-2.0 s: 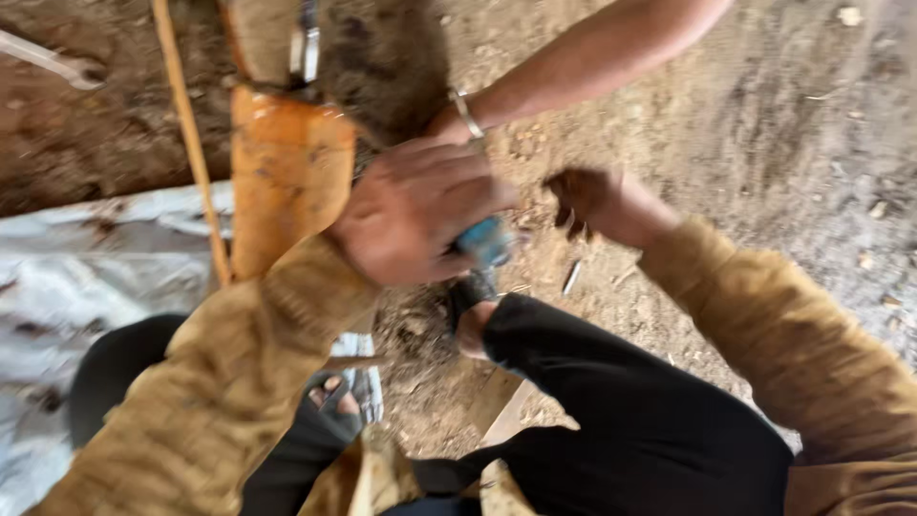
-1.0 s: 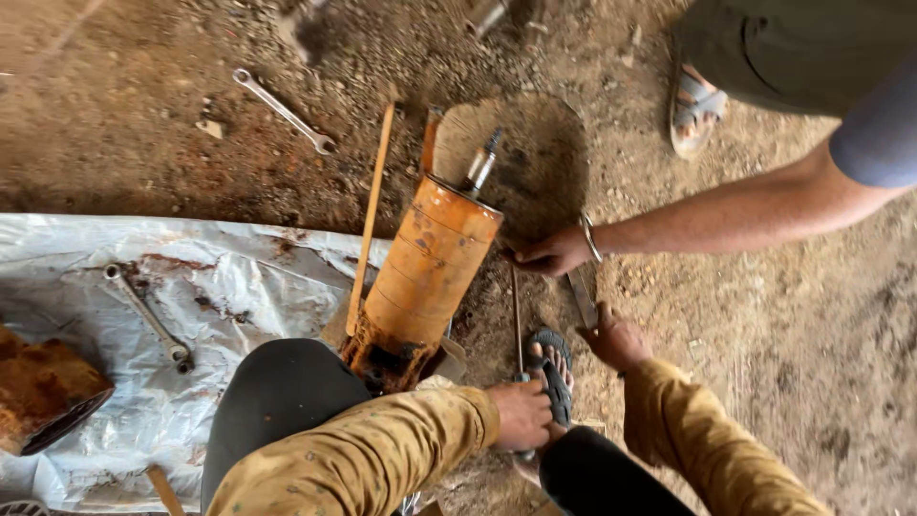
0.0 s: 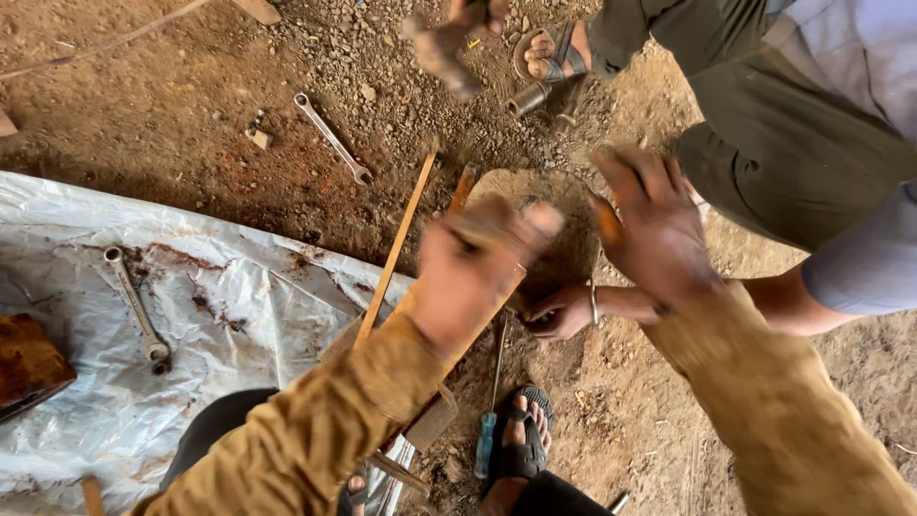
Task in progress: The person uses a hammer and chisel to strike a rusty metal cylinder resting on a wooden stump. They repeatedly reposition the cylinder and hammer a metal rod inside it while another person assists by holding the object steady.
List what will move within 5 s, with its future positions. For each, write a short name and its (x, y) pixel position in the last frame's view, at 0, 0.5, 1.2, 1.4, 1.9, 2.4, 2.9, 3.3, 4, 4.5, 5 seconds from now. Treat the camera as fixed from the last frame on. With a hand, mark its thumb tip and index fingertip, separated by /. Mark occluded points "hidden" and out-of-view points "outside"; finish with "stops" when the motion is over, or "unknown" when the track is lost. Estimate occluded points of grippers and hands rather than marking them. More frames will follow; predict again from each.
ball-peen hammer with metal handle: (447, 50) (508, 146) (649, 429) (658, 443) (644, 430) (687, 416) (675, 415) (622, 380) (644, 427) (636, 409) (608, 372)
flat steel chisel: (480, 232) (338, 215) (556, 333) (546, 292) (554, 325) (564, 323) (559, 329) (553, 333) (559, 332) (557, 328) (555, 320)
left hand: (536, 230)/(527, 257) (348, 152)/(361, 205) (585, 341)/(563, 334) (579, 328)/(561, 319) (584, 339)/(577, 330) (588, 329)/(594, 318) (586, 328)/(582, 318) (561, 337)/(570, 313) (569, 333)/(571, 322) (563, 329)/(569, 311) (574, 330)/(573, 310)
right hand: (597, 210)/(606, 171) (501, 166)/(497, 128) (622, 464)/(631, 452) (634, 474)/(640, 457) (620, 468)/(638, 460) (658, 459)/(670, 456) (670, 459)/(667, 456) (621, 415)/(620, 389) (630, 440)/(629, 419) (630, 431)/(635, 411) (609, 417)/(631, 387)

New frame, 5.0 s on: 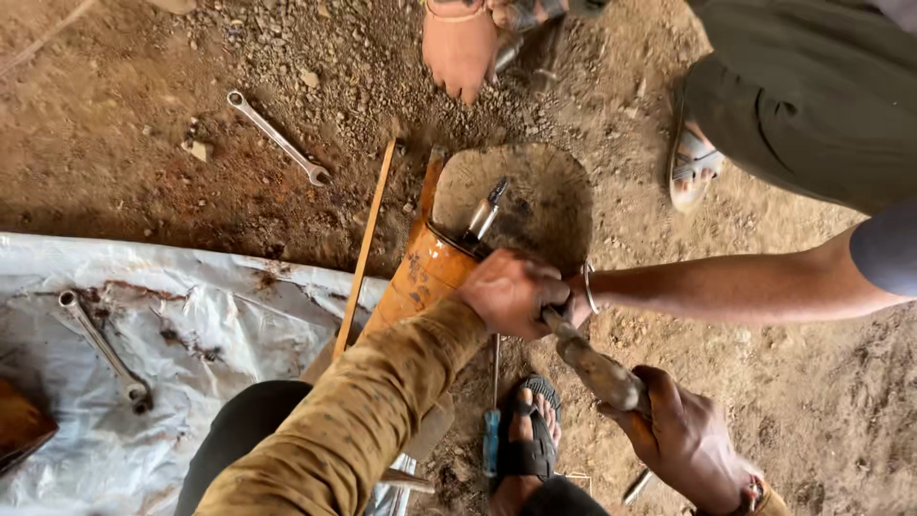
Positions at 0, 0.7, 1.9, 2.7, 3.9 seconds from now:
ball-peen hammer with metal handle: (605, 380) (631, 364) (294, 217) (455, 224) (580, 387)
flat steel chisel: (547, 314) (422, 202) (440, 216) (431, 213) (410, 298)
rusty orange metal cylinder with protruding rod: (415, 298) (415, 298) (415, 298) (415, 298) (424, 327)
left hand: (569, 324)/(566, 300) (437, 161)/(420, 162) (479, 216)/(426, 171) (465, 193)/(431, 171) (469, 286)/(468, 269)
right hand: (618, 412)/(641, 378) (637, 395)/(636, 382) (425, 235)/(464, 154) (524, 255)/(541, 210) (576, 406)/(592, 410)

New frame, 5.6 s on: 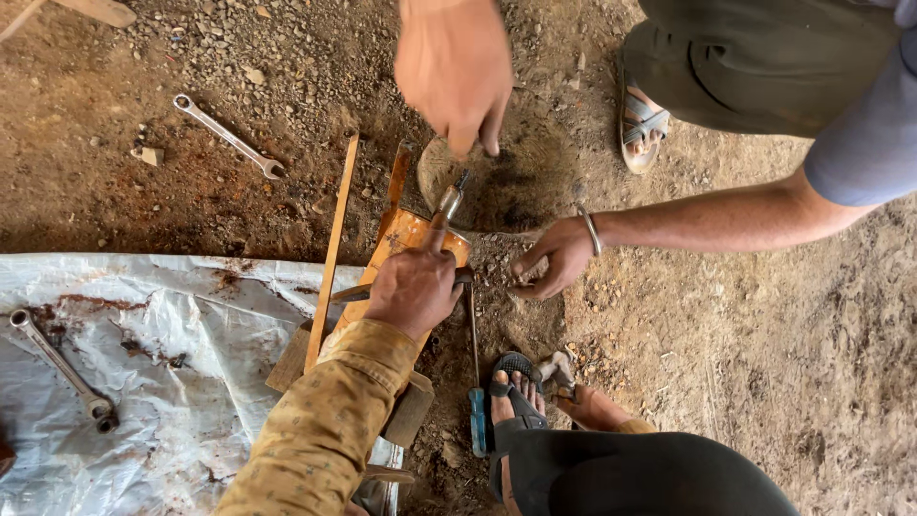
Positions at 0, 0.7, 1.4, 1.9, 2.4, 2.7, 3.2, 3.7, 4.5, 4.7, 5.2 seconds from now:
ball-peen hammer with metal handle: (559, 376) (550, 327) (566, 306) stops
flat steel chisel: (390, 288) (365, 303) (403, 243) (400, 244) (406, 260) (400, 264) (406, 269) (408, 274) (401, 272) stops
rusty orange metal cylinder with protruding rod: (387, 308) (393, 304) (396, 300) (402, 287) (409, 295) (409, 298) (416, 307) (409, 304) (410, 309) (411, 309) (421, 306)
round wooden stump: (499, 169) (499, 169) (491, 172) (485, 172) (478, 165) (507, 179) (511, 144) (503, 161) (476, 183) stops
left hand: (450, 280)/(429, 268) (410, 284)/(394, 275) (451, 249)/(452, 252) (458, 260)/(451, 253) (456, 274)/(450, 266) (449, 271)/(446, 264) (451, 277)/(448, 272) (457, 285)/(449, 279) (437, 283)/(444, 265) (444, 275)/(444, 266) (450, 273)/(451, 258)
right hand: (520, 294)/(512, 308) (521, 209)/(512, 222) (451, 96)/(462, 87) (455, 97)/(464, 97) (426, 109)/(439, 122) (425, 145)/(429, 150) (570, 138)/(579, 128) (506, 149)/(539, 96) (511, 189)/(546, 150) (474, 269)/(483, 226) (465, 275)/(481, 230)

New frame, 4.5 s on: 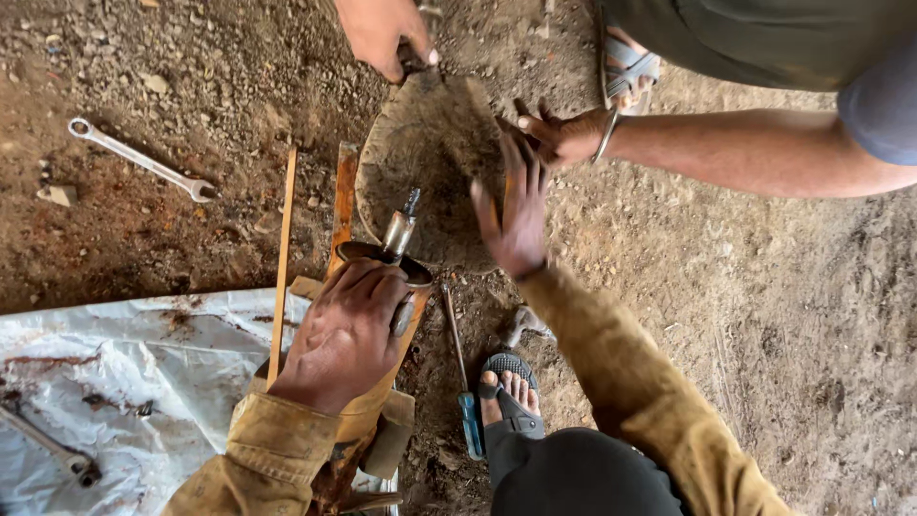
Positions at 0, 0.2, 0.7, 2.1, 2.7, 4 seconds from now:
round wooden stump: (437, 169) (437, 164) (438, 165) (485, 165) (470, 175) (468, 158)
left hand: (393, 309)/(397, 286) (400, 297)/(399, 286) (404, 296)/(403, 279) (410, 281)/(403, 278) (410, 284)/(404, 275) (404, 318)/(398, 297)
right hand: (473, 175)/(508, 124) (446, 267)/(447, 223) (437, 276)/(445, 226) (523, 74)/(547, 57) (515, 103)/(533, 81) (449, 251)/(402, 234)

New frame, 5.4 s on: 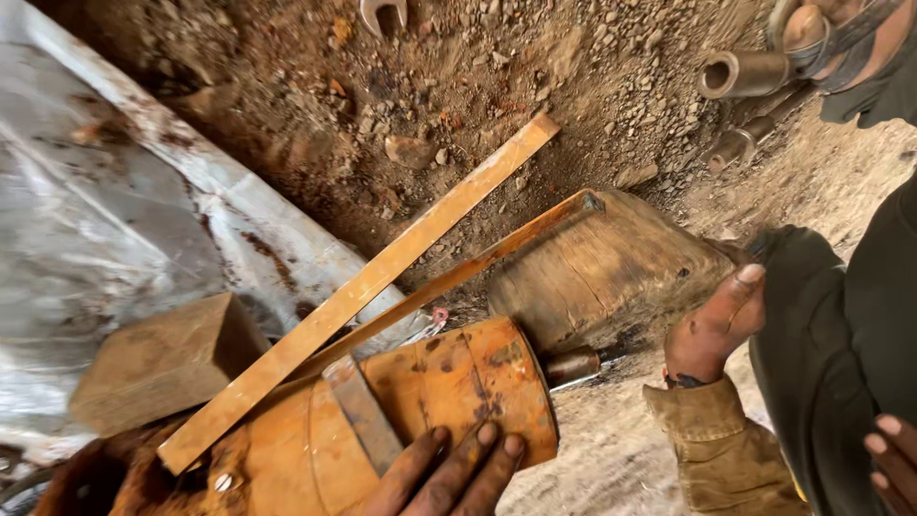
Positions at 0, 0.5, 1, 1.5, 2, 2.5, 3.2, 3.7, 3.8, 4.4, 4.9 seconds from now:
ball-peen hammer with metal handle: (491, 451) (491, 451) (491, 451) (491, 451) (491, 451) (491, 451) (484, 413) (596, 399) (579, 390) (632, 372) (672, 390)
flat steel chisel: (381, 444) (357, 465) (369, 440) (489, 384) (493, 388) (484, 376) (402, 388) (410, 381) (412, 387) (402, 370) (404, 357)
rusty orange metal cylinder with protruding rod: (380, 430) (371, 442) (378, 431) (412, 433) (424, 433) (424, 425) (397, 418) (389, 412) (389, 417) (381, 401) (380, 392)
round wooden stump: (613, 272) (608, 274) (612, 293) (614, 300) (605, 303) (637, 350) (646, 347) stops
left hand: (483, 490)/(503, 455) (473, 489)/(489, 462) (458, 514)/(453, 481) (536, 437)/(547, 413) (543, 438)/(550, 418) (536, 423)/(540, 394) (458, 408)/(473, 391) (471, 404)/(482, 388) (476, 405)/(486, 390) (470, 405)/(488, 379) (469, 382)/(483, 354)
right hand: (900, 406)/(911, 339) (746, 282)/(717, 255) (713, 253)/(697, 232) (666, 243)/(695, 221) (668, 245)/(699, 237) (579, 363)/(633, 372) (473, 425)/(478, 418) (562, 428)/(557, 425) (547, 412)/(546, 396) (599, 395)/(588, 381) (651, 418)/(630, 400)

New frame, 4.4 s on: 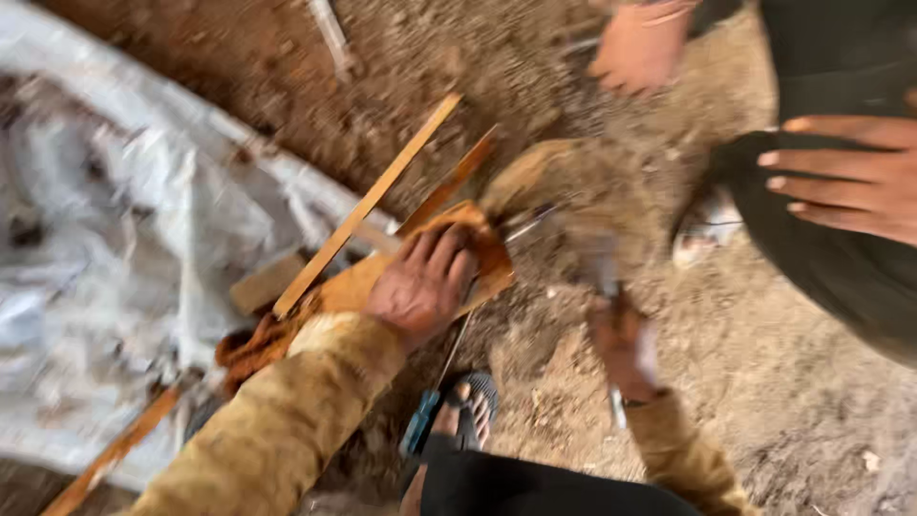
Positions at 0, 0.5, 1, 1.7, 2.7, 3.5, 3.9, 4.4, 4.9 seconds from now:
ball-peen hammer with metal handle: (602, 258) (642, 262) (790, 237) (587, 254) (586, 257) (623, 259) (812, 349) (619, 280) (587, 272)
right hand: (600, 301)/(593, 299) (654, 308)/(636, 304) (868, 115)/(774, 141) (590, 291)/(588, 284) (589, 303)/(599, 270) (620, 309)/(628, 276) (656, 318)/(677, 289) (608, 298)/(610, 289) (580, 321)/(578, 318)

